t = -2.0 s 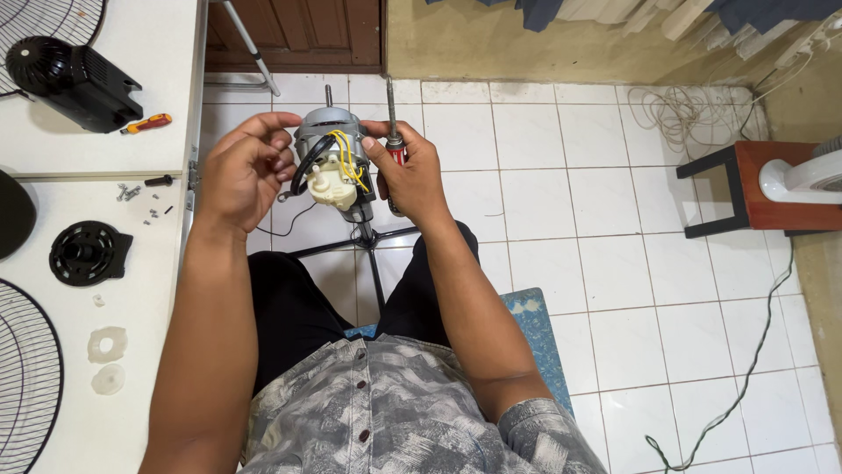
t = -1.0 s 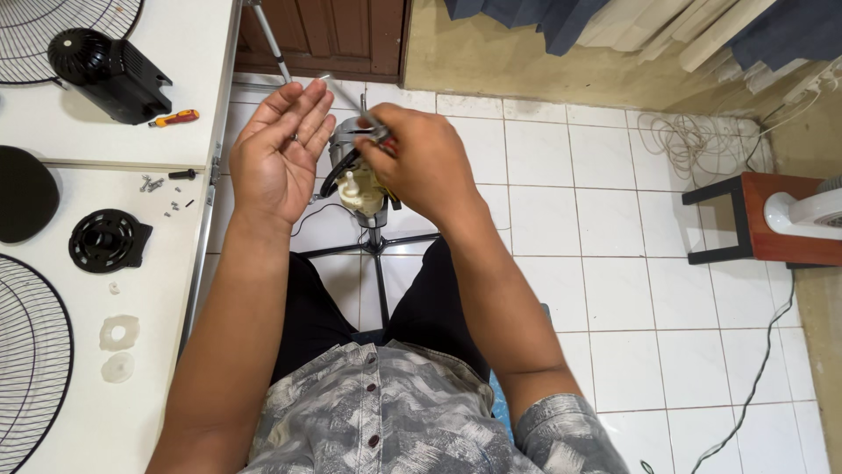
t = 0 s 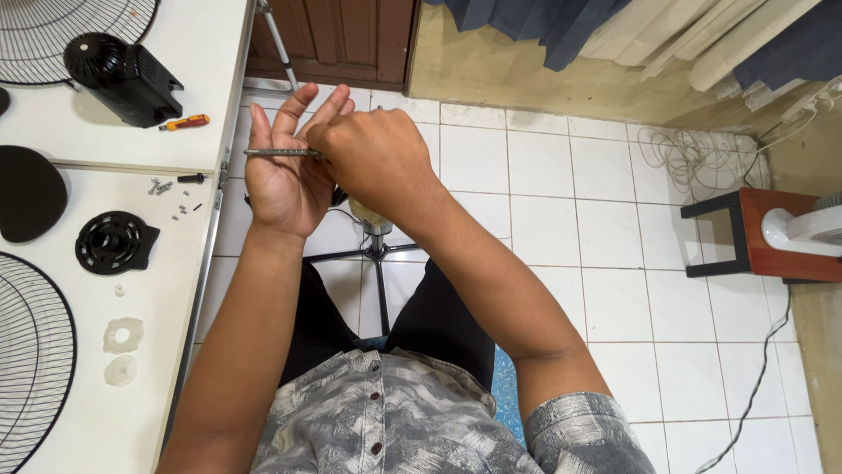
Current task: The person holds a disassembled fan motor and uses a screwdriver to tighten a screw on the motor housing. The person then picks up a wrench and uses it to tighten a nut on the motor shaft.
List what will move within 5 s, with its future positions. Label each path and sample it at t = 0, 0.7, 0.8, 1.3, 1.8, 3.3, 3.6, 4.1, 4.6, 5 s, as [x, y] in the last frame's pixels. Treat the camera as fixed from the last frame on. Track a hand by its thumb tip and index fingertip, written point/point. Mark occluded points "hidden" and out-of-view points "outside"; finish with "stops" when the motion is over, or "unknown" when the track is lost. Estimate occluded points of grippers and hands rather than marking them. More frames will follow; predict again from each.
screwdriver with red and white striped handle: [320, 154] [331, 158] [340, 156] [447, 134] [442, 156] [436, 164] [435, 162] [437, 177] [443, 221] [435, 240]
grey fan motor with white gearbox and yellow wires: [364, 195] [364, 195] [364, 195] [395, 191] [418, 182] [434, 178] [430, 176] [431, 178] [434, 189] [439, 197]
left hand: [246, 109]/[311, 88] [285, 119]/[330, 104] [310, 127]/[342, 115] [394, 201]/[384, 148] [384, 189]/[387, 152] [381, 183]/[396, 152] [381, 187]/[397, 156] [381, 190]/[395, 157] [391, 187]/[389, 160] [388, 184]/[387, 166]
right hand: [330, 151]/[337, 152] [331, 167]/[345, 150] [341, 162]/[355, 154] [420, 144]/[422, 137] [408, 156]/[409, 154] [402, 164]/[398, 163] [401, 164]/[402, 165] [412, 174]/[411, 166] [432, 225]/[425, 195] [432, 251]/[428, 209]

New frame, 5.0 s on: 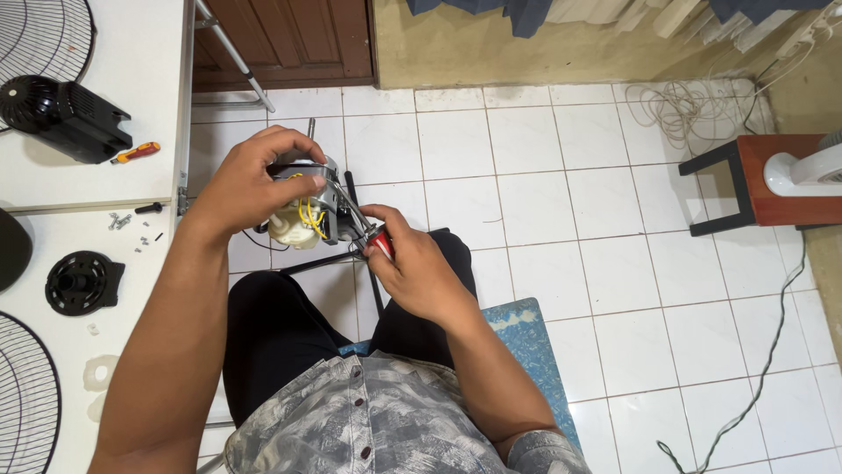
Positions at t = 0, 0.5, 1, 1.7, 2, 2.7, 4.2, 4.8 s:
screwdriver with red and white striped handle: [374, 237] [367, 239] [368, 236] [372, 239] [382, 228] [384, 227] [384, 200] [377, 201]
grey fan motor with white gearbox and yellow wires: [303, 199] [311, 195] [315, 193] [325, 194] [328, 191] [333, 187] [327, 175] [319, 173]
left hand: [319, 186]/[318, 167] [325, 163]/[327, 158] [328, 159]/[330, 156] [335, 161]/[337, 158] [347, 177]/[336, 153] [351, 164]/[343, 149] [323, 189]/[334, 134] [311, 185]/[327, 133]
right hand: [371, 249]/[362, 206] [363, 248]/[358, 205] [364, 244]/[357, 208] [369, 242]/[370, 209] [377, 257]/[397, 219] [387, 266]/[390, 232] [397, 232]/[404, 212] [391, 244]/[397, 214]

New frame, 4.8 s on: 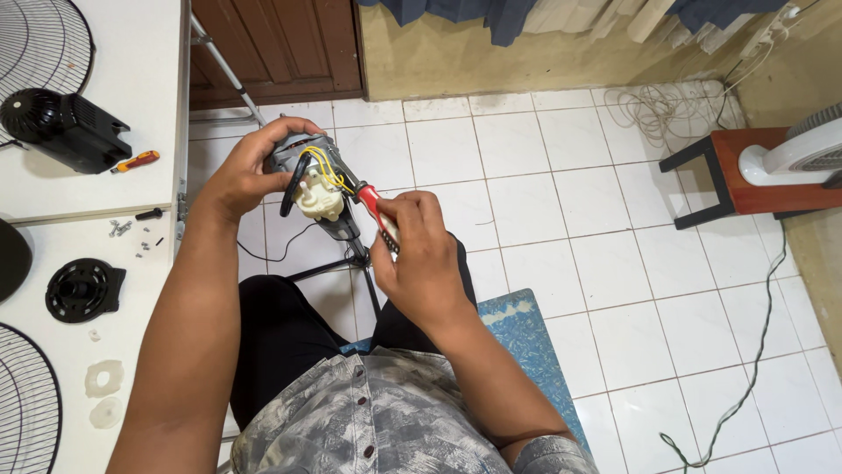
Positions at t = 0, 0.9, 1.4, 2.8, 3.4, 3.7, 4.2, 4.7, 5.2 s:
screwdriver with red and white striped handle: [366, 194] [356, 193] [366, 190] [367, 197] [366, 198] [362, 196] [354, 193] [352, 184] [351, 180]
grey fan motor with white gearbox and yellow wires: [309, 172] [309, 164] [310, 164] [317, 169] [316, 171] [312, 170] [307, 163] [303, 154] [303, 153]
left hand: [302, 183]/[316, 135] [286, 173]/[316, 126] [289, 175]/[315, 128] [319, 143]/[322, 135] [319, 164]/[322, 135] [315, 161]/[320, 135] [309, 156]/[316, 129] [305, 146]/[311, 123] [305, 143]/[311, 121]
right hand: [381, 234]/[385, 205] [361, 221]/[381, 201] [372, 215]/[393, 221] [378, 241]/[387, 207] [366, 223]/[386, 206] [374, 236]/[384, 208] [355, 237]/[379, 209] [347, 217]/[371, 201] [352, 208]/[371, 208]

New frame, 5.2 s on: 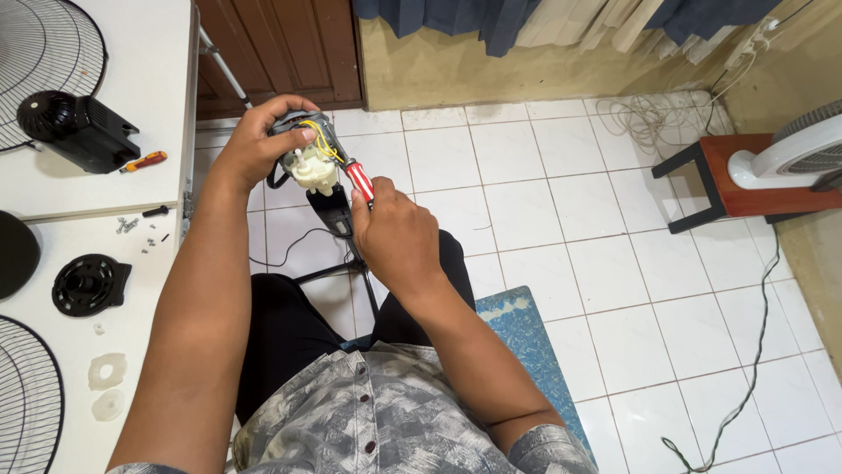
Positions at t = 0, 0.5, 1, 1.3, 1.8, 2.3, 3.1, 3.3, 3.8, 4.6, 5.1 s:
screwdriver with red and white striped handle: [354, 171] [355, 176] [356, 179] [354, 169] [355, 174] [354, 177] [357, 177] [358, 176] [358, 176] [359, 177] [363, 193]
grey fan motor with white gearbox and yellow wires: [308, 147] [308, 149] [305, 153] [306, 152] [308, 151] [308, 153] [309, 153] [310, 153] [310, 150] [311, 152] [308, 168]
left hand: [310, 138]/[315, 118] [309, 142]/[315, 121] [308, 143]/[316, 119] [309, 142]/[315, 119] [310, 140]/[317, 118] [310, 141]/[318, 118] [311, 144]/[317, 121] [312, 144]/[318, 121] [313, 142]/[317, 121] [312, 144]/[321, 120] [313, 162]/[320, 135]
right hand: [354, 198]/[373, 198] [359, 199]/[375, 192] [345, 209]/[383, 191] [367, 213]/[373, 179] [362, 215]/[384, 194] [362, 218]/[379, 191] [363, 200]/[381, 181] [357, 215]/[379, 185] [359, 210]/[380, 187] [350, 199]/[380, 190] [370, 219]/[384, 203]

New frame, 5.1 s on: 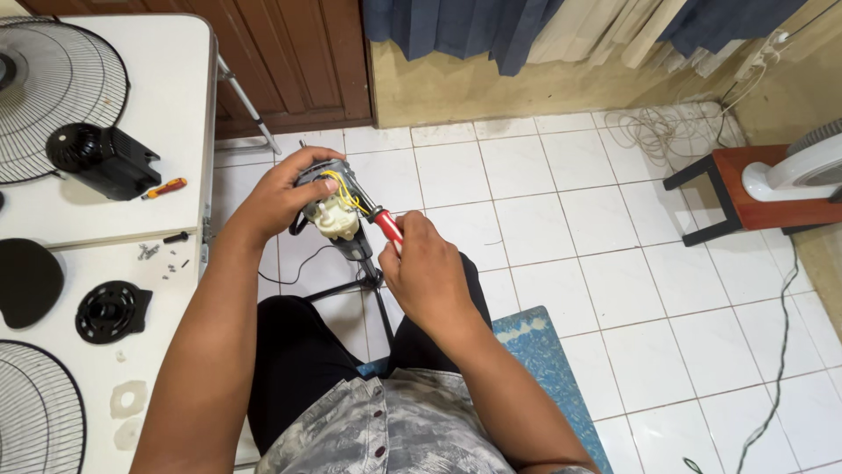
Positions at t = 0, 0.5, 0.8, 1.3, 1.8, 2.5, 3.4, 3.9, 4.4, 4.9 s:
screwdriver with red and white striped handle: [383, 219] [383, 213] [377, 217] [376, 213] [371, 216] [372, 204] [372, 204] [376, 200] stops
left hand: [334, 190]/[341, 164] [335, 188]/[340, 164] [334, 188]/[338, 165] [334, 182]/[336, 160] [328, 183]/[332, 160] [329, 178]/[332, 156] [331, 176]/[337, 153] stops
right hand: [390, 244]/[403, 228] [394, 245]/[401, 220] [374, 256]/[397, 225] [372, 250]/[399, 232] [355, 247]/[397, 225] [378, 234]/[387, 210] [374, 243]/[389, 218] [375, 219]/[385, 191] [374, 213]/[379, 190] [381, 227]/[384, 197]

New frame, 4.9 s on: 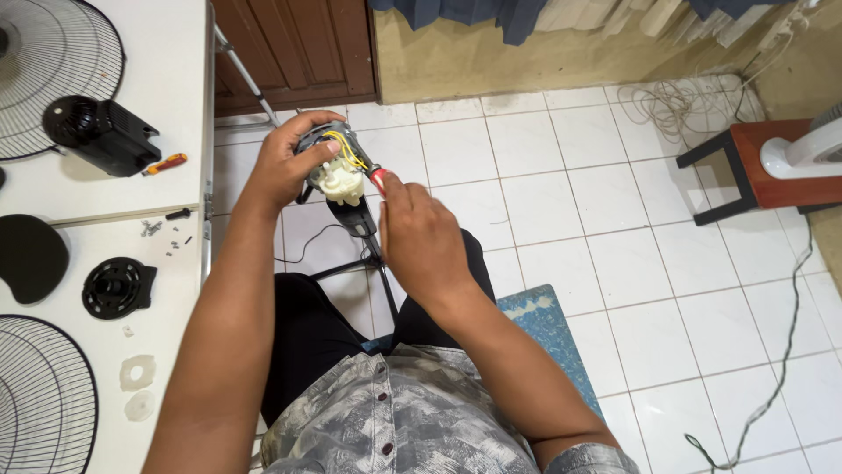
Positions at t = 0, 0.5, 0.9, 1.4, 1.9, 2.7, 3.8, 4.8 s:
right hand: [383, 206]/[386, 174] [385, 226]/[376, 179] [383, 191]/[383, 174] [381, 209]/[384, 178] [381, 228]/[384, 182] [383, 208]/[401, 211] [370, 209]/[406, 197] [382, 205]/[410, 207]

